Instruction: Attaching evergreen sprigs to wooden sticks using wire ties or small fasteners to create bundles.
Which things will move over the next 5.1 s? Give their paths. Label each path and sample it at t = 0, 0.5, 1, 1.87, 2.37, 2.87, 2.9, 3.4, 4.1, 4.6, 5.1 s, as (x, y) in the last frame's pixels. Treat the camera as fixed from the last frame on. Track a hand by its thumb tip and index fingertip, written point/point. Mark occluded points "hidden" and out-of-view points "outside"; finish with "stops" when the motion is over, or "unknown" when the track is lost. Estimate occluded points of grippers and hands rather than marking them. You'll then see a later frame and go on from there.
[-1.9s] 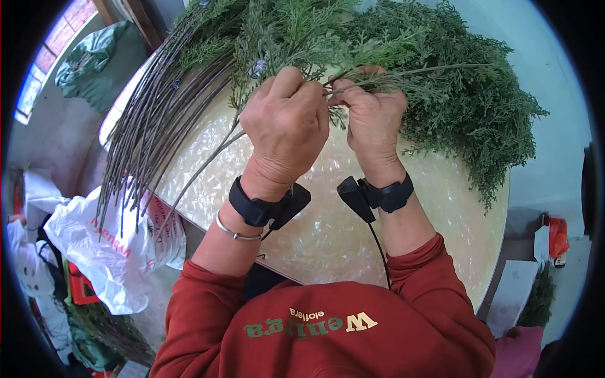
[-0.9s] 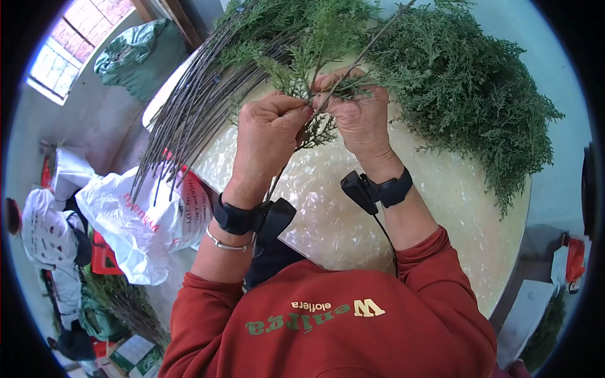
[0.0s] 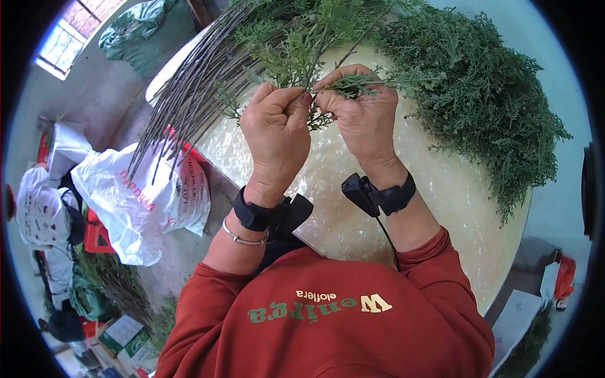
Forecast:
right hand: (320, 93)/(324, 85) (324, 91)/(330, 83) (324, 91)/(329, 82) (326, 90)/(332, 80) (327, 87)/(334, 79) (327, 89)/(333, 81) (327, 89)/(334, 81) (329, 90)/(336, 84) stops

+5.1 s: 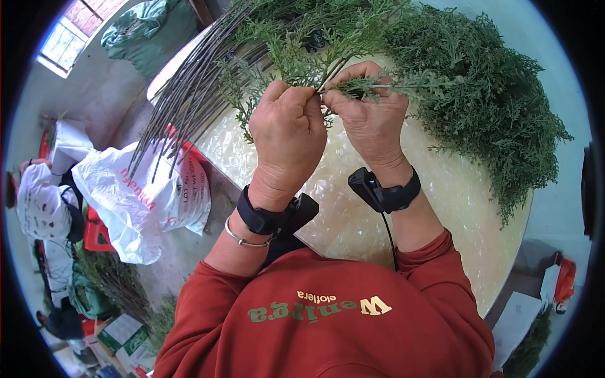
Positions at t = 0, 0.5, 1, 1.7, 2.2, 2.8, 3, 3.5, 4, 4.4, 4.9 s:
long brown stem with evergreen sprigs: (318, 74) (319, 72) (322, 68) (321, 70) (302, 76) (301, 87) (301, 90) (288, 86) (281, 99) (258, 87) (217, 87)
left hand: (312, 93)/(311, 93) (313, 97)/(315, 99) (318, 98)/(320, 94) (315, 98)/(322, 95) (296, 100)/(295, 96) (294, 90)/(295, 91) (295, 98)/(295, 98) (293, 109)/(292, 105) (274, 133)/(271, 129) (244, 122)/(242, 121) (186, 117)/(187, 119)
right hand: (327, 94)/(334, 87) (329, 92)/(340, 87) (333, 89)/(345, 85) (328, 92)/(340, 88) (329, 82)/(331, 76) (325, 80)/(324, 77) (307, 100)/(307, 91) (309, 90)/(311, 82) (304, 88)/(305, 79) (288, 92)/(286, 71) (473, 64)/(473, 58)

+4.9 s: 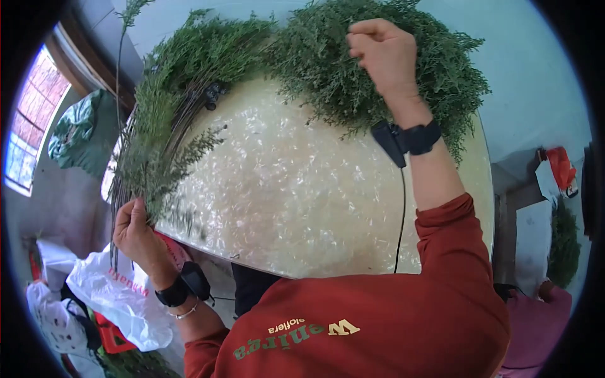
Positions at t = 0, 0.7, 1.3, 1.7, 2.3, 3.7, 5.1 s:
long brown stem with evergreen sprigs: (151, 165) (166, 209) (180, 239) (176, 263) (200, 279) (255, 204) (266, 193)
small evergreen sprig: hidden (318, 50) (264, 95) (248, 123) (205, 190) (223, 155) (245, 121)
left hand: (136, 200)/(139, 201) (163, 228)/(166, 217) (169, 221)/(180, 215) (180, 241)/(188, 233) (186, 252)/(199, 248) (222, 217)/(218, 209) (233, 203)/(232, 199)
right hand: (353, 37)/(350, 31) (314, 41)/(325, 53) (288, 106)/(283, 94) (236, 150)/(233, 144) (213, 229)/(207, 225) (265, 190)/(255, 178) (245, 182)/(243, 183)

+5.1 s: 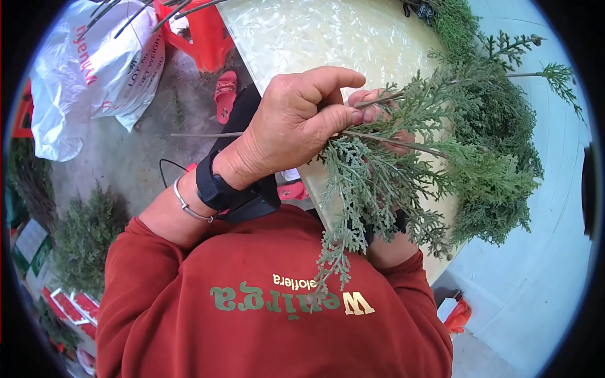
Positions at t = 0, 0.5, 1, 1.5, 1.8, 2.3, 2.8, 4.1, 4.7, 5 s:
small evergreen sprig: (444, 85) (443, 85) (432, 76) (429, 77) (433, 79) (433, 80) (434, 81) (428, 73) (434, 79) (440, 80)
right hand: (370, 104)/(359, 98) (384, 102)/(365, 92) (382, 97)/(375, 97) (381, 103)/(373, 91) (386, 111)/(380, 100) (385, 105)/(378, 93) (388, 97)/(381, 91) (405, 96)/(373, 91) (381, 106)/(372, 95) (373, 102)/(370, 98)

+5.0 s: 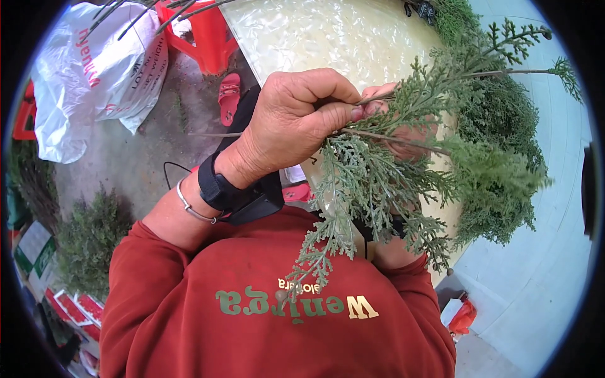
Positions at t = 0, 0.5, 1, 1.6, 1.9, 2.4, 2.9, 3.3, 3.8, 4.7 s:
small evergreen sprig: (442, 80) (434, 75) (435, 75) (433, 76) (436, 80) (436, 80) (439, 84) (439, 83) (435, 82) (430, 88)
left hand: (359, 111)/(359, 106) (358, 107)/(360, 98) (356, 107)/(358, 101) (357, 110)/(357, 104) (358, 111)/(354, 107) (359, 112)/(354, 108) (357, 112)/(354, 107) (359, 112)/(354, 108) (359, 113)/(345, 110) (354, 116)/(342, 114)
right hand: (376, 103)/(374, 99) (407, 105)/(391, 91) (404, 97)/(381, 90) (370, 106)/(372, 93) (375, 104)/(378, 94) (373, 104)/(372, 100) (372, 102)/(376, 96) (380, 103)/(379, 95) (369, 103)/(370, 95) (375, 106)/(369, 98)

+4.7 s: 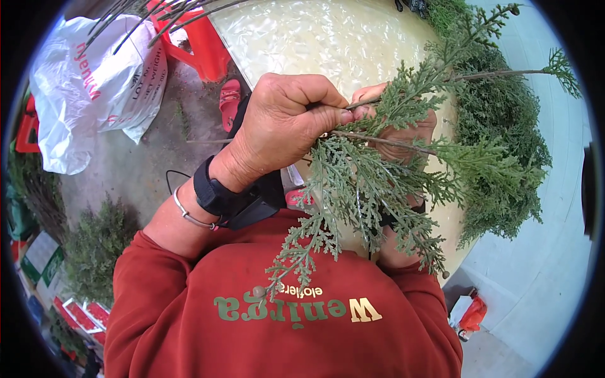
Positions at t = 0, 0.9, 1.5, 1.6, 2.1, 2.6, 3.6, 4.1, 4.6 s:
long brown stem with evergreen sprigs: (383, 143) (366, 57) (365, 28) (356, 28) (354, 39) (349, 39) (310, 14) (295, 19) (307, 14)
left hand: (350, 115)/(338, 113) (307, 53)/(293, 54) (319, 55)/(304, 57) (323, 61)/(305, 67) (325, 69)/(306, 63) (324, 56)/(317, 46) (291, 86)/(289, 75) (259, 66)/(250, 61) (265, 63)/(264, 59)
right hand: (371, 104)/(365, 96) (474, 102)/(473, 98) (360, 62)/(351, 47) (365, 51)/(355, 39) (359, 52)/(344, 49) (338, 52)/(322, 60) (323, 34)/(315, 40) (283, 34)/(278, 49) (283, 38)/(274, 48)

